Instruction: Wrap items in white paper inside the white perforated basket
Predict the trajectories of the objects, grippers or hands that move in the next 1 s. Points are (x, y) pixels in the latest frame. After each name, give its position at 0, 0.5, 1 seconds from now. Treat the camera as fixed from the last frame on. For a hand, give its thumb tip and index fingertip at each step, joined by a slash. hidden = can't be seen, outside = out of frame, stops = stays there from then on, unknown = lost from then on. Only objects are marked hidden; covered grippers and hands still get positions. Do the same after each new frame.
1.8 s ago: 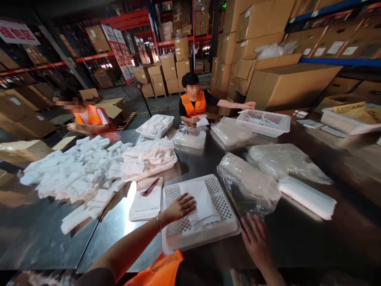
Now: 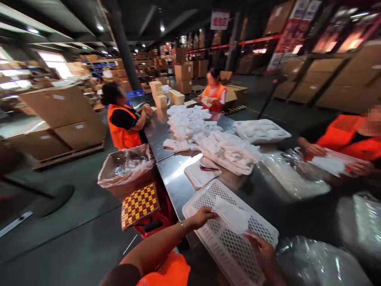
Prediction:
right hand: (247, 236)/(243, 236) (251, 229)/(245, 237) (249, 229)/(243, 234)

